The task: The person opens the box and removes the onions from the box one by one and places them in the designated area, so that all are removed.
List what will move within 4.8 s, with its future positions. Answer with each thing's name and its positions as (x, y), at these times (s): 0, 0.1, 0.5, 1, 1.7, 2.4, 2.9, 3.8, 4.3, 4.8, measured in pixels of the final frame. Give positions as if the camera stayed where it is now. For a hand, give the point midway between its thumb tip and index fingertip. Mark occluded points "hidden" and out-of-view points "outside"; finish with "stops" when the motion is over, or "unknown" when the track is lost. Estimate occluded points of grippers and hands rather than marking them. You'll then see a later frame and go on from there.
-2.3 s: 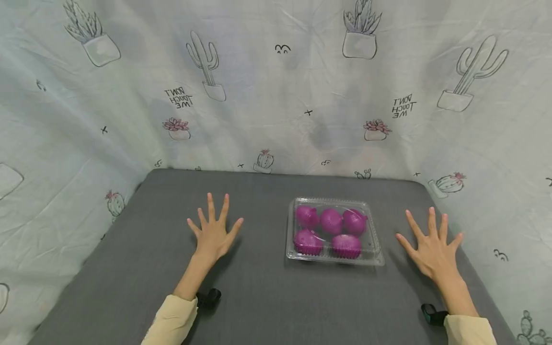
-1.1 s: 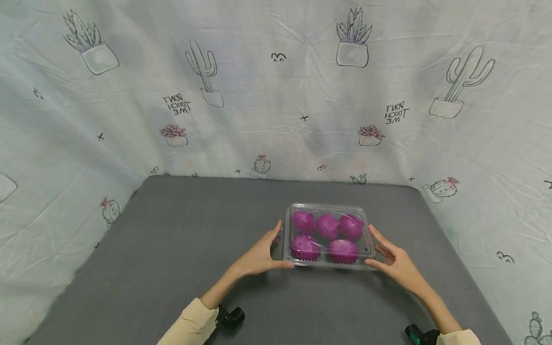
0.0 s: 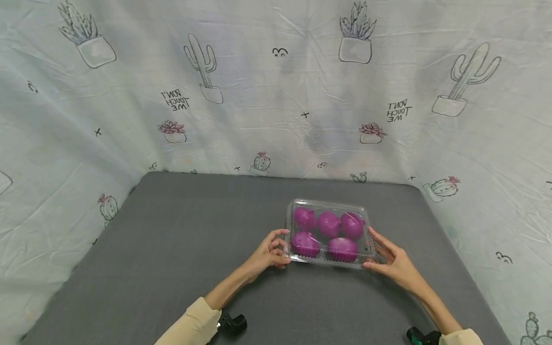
right hand: (367, 249) (367, 249) (367, 249) (368, 252) (369, 257) (370, 260) (370, 261) (372, 262) (372, 266) (371, 268)

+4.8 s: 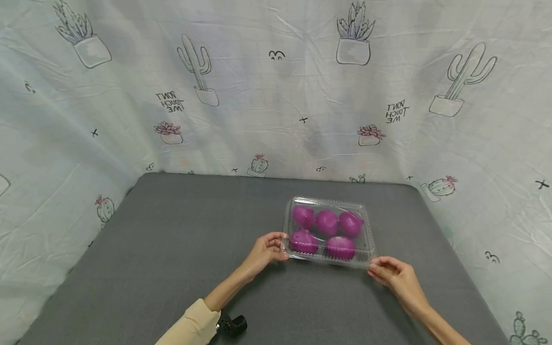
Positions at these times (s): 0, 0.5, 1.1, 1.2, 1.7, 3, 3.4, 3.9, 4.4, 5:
left hand: (286, 249) (286, 249) (286, 250) (286, 250) (285, 253) (279, 210) (282, 178) (285, 167) (290, 177) (297, 185)
right hand: (369, 268) (376, 260) (374, 268) (375, 268) (373, 268) (369, 268) (370, 268) (377, 271) (380, 276) (381, 274)

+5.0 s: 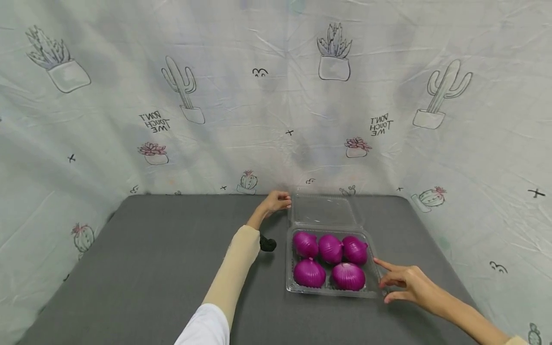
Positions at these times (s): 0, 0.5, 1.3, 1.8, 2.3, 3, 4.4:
purple onion: (305, 244) (305, 244) (305, 244) (305, 244) (305, 244) (296, 245) (313, 223)
left hand: (288, 199) (278, 201) (284, 222) (294, 238) (310, 235) (308, 247) (313, 228)
right hand: (377, 290) (382, 301) (379, 300) (378, 300) (378, 300) (379, 300) (382, 282)

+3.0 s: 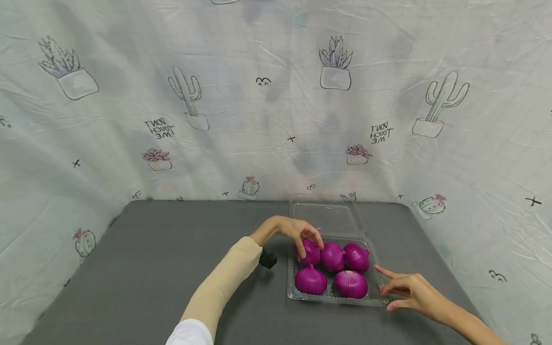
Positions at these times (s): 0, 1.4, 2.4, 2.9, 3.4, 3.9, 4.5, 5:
purple onion: (309, 253) (315, 236) (308, 217) (300, 214) (299, 222) (285, 233) (275, 255) (270, 248)
left hand: (312, 254) (317, 235) (308, 216) (305, 215) (295, 224) (286, 232) (280, 258) (275, 252)
right hand: (385, 307) (387, 289) (384, 300) stops

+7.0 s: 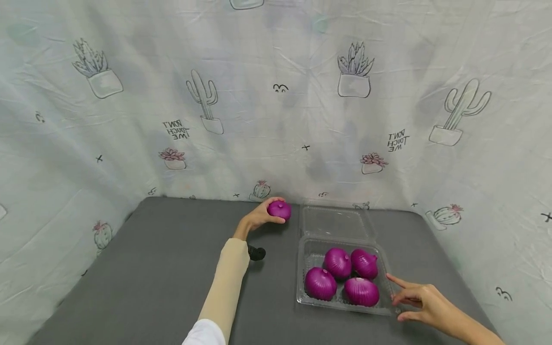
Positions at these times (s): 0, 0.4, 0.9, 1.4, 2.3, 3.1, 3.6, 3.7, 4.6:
left hand: (282, 213) (280, 218) (280, 219) (276, 219) (272, 216) (261, 214) (257, 220) (257, 222) (278, 240)

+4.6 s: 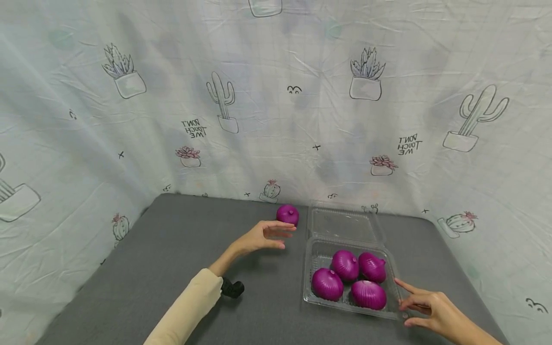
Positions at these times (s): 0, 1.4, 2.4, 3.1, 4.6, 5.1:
purple onion: (328, 285) (328, 285) (328, 285) (333, 271) (305, 242) (293, 254)
left hand: (286, 239) (338, 275) (332, 292) (338, 271) (309, 244) (301, 260)

